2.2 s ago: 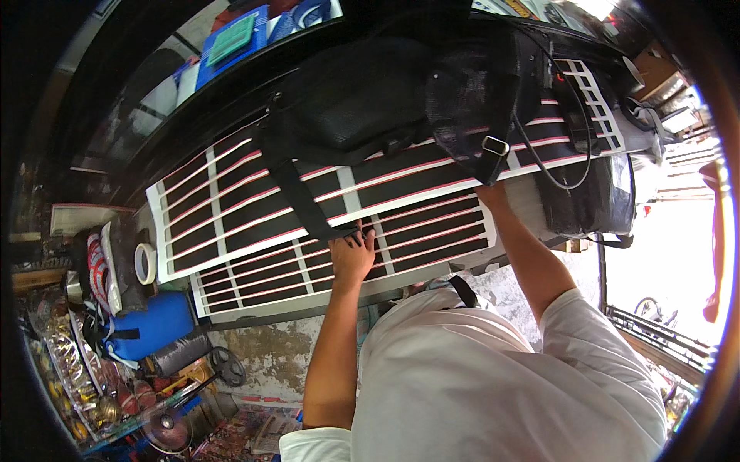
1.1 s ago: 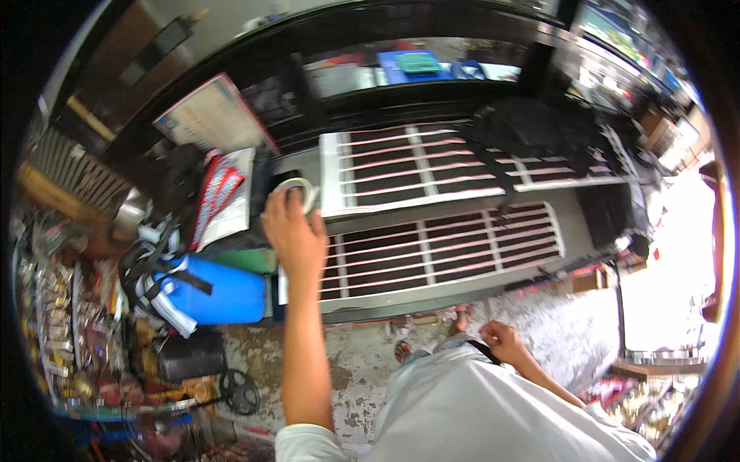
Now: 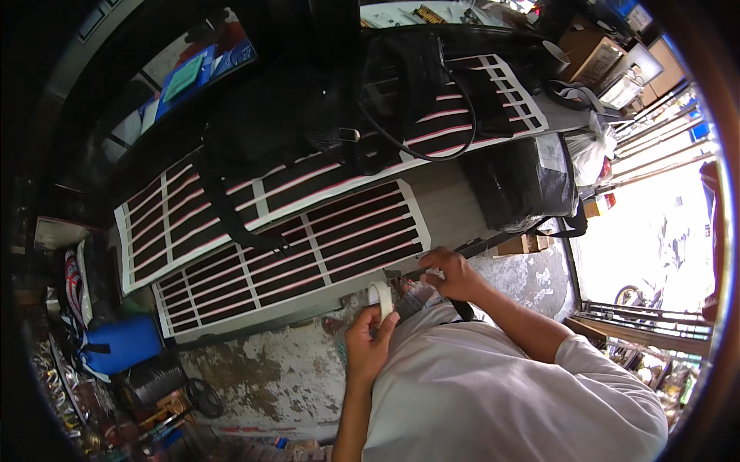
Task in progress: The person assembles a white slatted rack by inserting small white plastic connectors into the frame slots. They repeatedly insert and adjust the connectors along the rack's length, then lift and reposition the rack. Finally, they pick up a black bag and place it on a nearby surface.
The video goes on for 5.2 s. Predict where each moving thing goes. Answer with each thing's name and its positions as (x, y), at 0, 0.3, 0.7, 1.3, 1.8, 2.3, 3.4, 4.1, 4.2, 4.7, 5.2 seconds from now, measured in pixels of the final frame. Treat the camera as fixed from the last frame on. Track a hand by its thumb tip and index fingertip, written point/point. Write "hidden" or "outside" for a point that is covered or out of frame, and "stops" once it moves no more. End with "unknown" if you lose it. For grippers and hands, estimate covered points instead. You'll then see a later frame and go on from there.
roll of white masking tape: (382, 300) (379, 315) (401, 296) (400, 296) (400, 292) (402, 293) (400, 303) (403, 299) (404, 298) (405, 293) (414, 286)
left hand: (393, 317)/(389, 311) (388, 326)/(388, 322) (408, 305)/(408, 306) (392, 282)/(370, 260) (392, 278)/(372, 256) (394, 281)/(374, 257) (392, 290)/(371, 270) (395, 285)/(372, 268) (398, 285)/(375, 268) (396, 285)/(391, 280) (419, 295)/(410, 281)
right hand: (423, 279)/(421, 262) (433, 259)/(433, 253) (431, 269)/(428, 260) (420, 253)/(418, 240) (421, 253)/(418, 243) (422, 253)/(418, 243) (423, 251)/(418, 240) (424, 252)/(419, 241) (424, 252)/(419, 240) (425, 253)/(420, 240) (415, 282)/(417, 276)

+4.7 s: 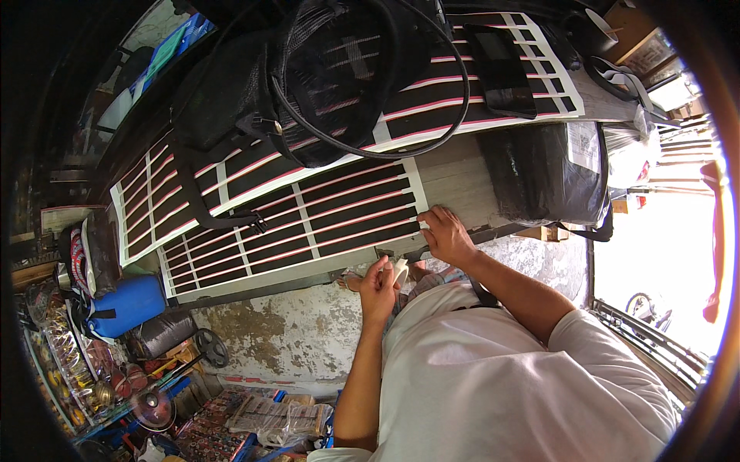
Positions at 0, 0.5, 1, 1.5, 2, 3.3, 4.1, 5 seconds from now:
roll of white masking tape: (399, 273) (407, 270) (410, 269) (410, 238) (410, 240) (418, 278) stops
left hand: (390, 264)/(388, 256) (411, 280)/(405, 262) (414, 285)/(419, 279) (420, 251)/(421, 245) (421, 252)/(421, 245) (416, 243)/(423, 264) (416, 242)/(422, 262) (420, 253)/(420, 253)
right hand: (426, 232)/(421, 218) (409, 265)/(413, 258) (408, 161)/(405, 154) (394, 148)/(389, 126) (386, 139)/(383, 115) (393, 134)/(397, 117) (411, 243)/(410, 228) (407, 244)/(395, 231)

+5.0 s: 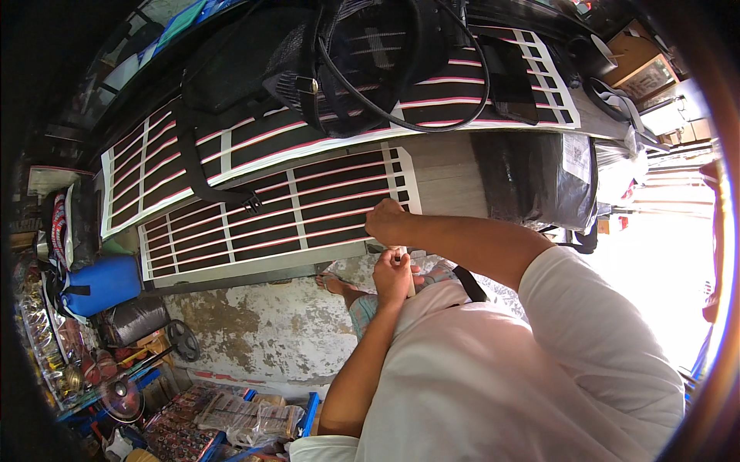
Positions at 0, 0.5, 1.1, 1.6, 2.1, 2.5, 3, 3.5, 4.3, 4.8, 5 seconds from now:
roll of white masking tape: (408, 277) (407, 260) (371, 290) (317, 298) (225, 309) (193, 308) (99, 206) (93, 216) stops
left hand: (408, 253)/(408, 253) (413, 256)/(406, 248) (377, 291)/(372, 284) (333, 318)/(327, 295) (240, 331)/(237, 311) (200, 322)/(199, 307) (106, 218)/(102, 207) (250, 273)/(240, 257) (347, 267)/(327, 242) (372, 262)/(356, 236) (366, 256)/(355, 233)
right hand: (395, 243)/(384, 230) (399, 241)/(384, 230) (418, 250)/(422, 243) (330, 319)/(309, 273) (226, 320)/(220, 294) (213, 317)/(210, 281) (311, 311)/(319, 291) (418, 276)/(419, 271) (439, 242)/(439, 235) (436, 235)/(435, 225) (427, 231)/(426, 219)

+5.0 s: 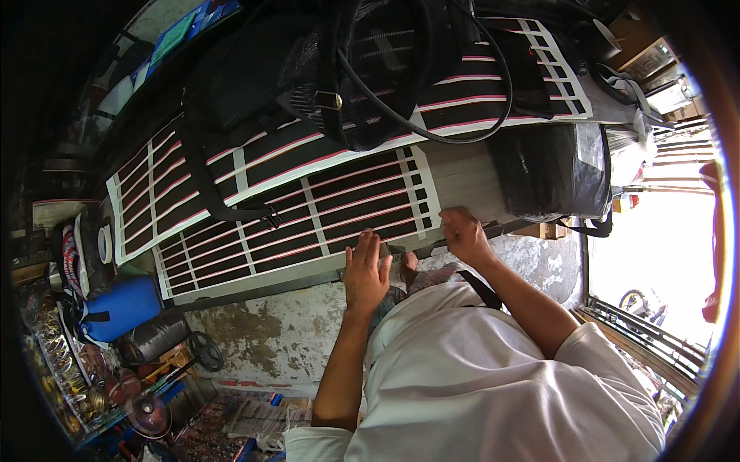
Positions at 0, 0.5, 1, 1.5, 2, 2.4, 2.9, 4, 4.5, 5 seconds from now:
left hand: (387, 256)/(375, 235) (377, 240)/(375, 231) (398, 236)/(398, 226) (398, 234)/(397, 226) (405, 230)/(399, 226) (411, 230)/(407, 221) (409, 233)/(411, 223) (346, 253)/(341, 241) (369, 245)/(366, 234) (384, 241)/(380, 230)
right hand: (446, 226)/(444, 215) (436, 228)/(434, 216) (432, 225)/(432, 216) stops

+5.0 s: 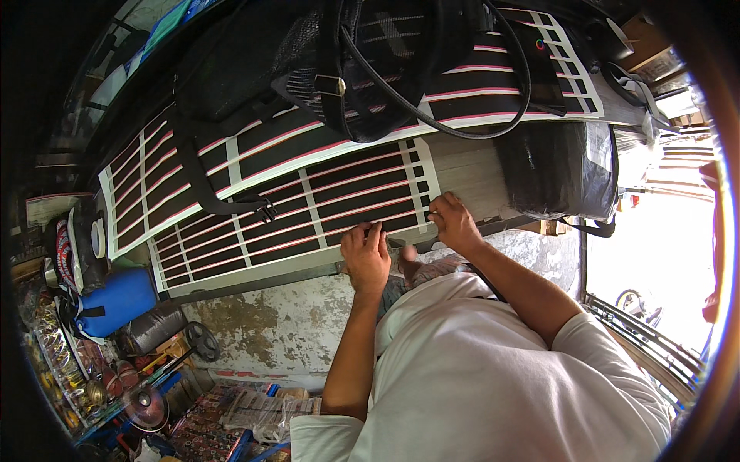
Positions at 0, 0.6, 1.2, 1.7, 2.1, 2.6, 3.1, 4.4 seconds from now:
left hand: (384, 234)/(379, 223) (392, 231)/(386, 220) (404, 228)/(397, 222) (413, 226)/(412, 217) (411, 223)/(410, 216) (364, 239)/(361, 228) (335, 261)/(327, 251) (311, 264)/(294, 258)

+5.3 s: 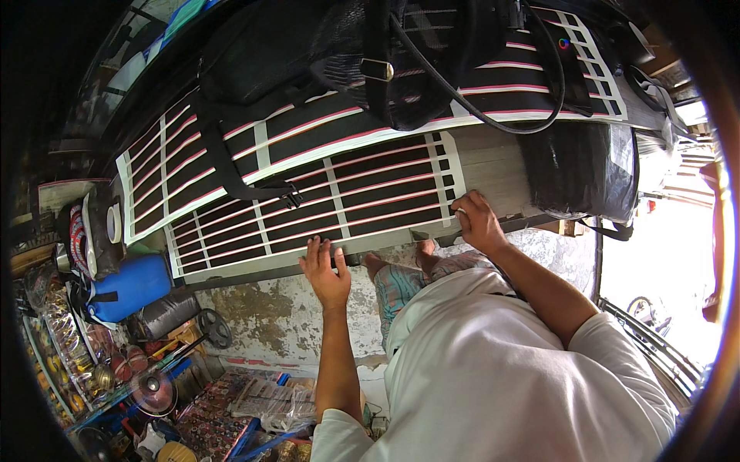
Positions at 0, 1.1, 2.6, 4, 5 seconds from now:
left hand: (338, 251)/(327, 241) (340, 238)/(338, 231) (299, 242)/(291, 231) (283, 244)/(256, 244) (343, 244)/(339, 234)
right hand: (462, 214)/(457, 207) (462, 213)/(457, 207) (461, 216)/(461, 203) (459, 206)/(470, 196) (455, 209)/(471, 208)

